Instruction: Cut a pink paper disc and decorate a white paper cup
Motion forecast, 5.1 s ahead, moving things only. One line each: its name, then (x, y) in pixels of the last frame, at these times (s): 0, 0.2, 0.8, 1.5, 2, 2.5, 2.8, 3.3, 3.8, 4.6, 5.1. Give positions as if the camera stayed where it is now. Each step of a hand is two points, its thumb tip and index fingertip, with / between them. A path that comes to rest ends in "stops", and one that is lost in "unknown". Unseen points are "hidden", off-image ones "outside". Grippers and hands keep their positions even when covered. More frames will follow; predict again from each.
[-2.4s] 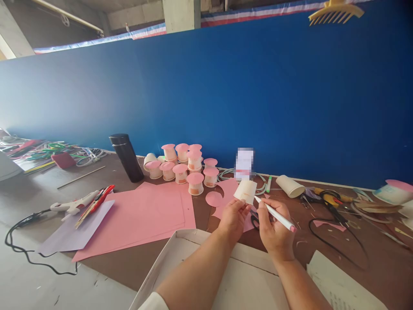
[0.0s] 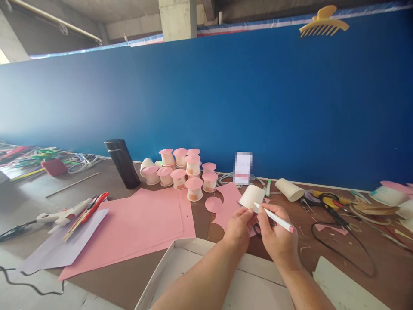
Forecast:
white marker with pink end: (274, 217) (274, 216) (275, 217) (276, 216) (274, 216) (273, 217) (276, 216) (278, 215) (283, 216) stops

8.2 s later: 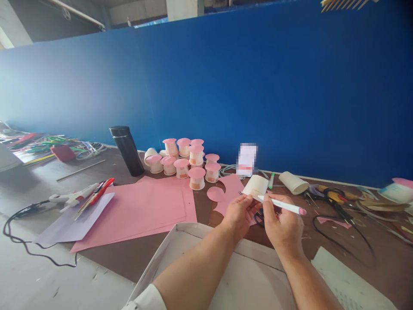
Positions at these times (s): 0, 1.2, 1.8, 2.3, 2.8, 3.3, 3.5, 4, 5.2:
left hand: (253, 193)/(257, 195) (251, 194)/(254, 194) (250, 194)/(254, 195) (261, 199)/(263, 203) (252, 197)/(252, 197) stops
right hand: (267, 197)/(267, 198) (266, 197)/(267, 199) (275, 191)/(275, 190) (268, 191)/(269, 190) (269, 195)/(266, 189) (265, 197)/(266, 196) (266, 197)/(265, 197) (265, 198)/(265, 197) (269, 198)/(269, 196)

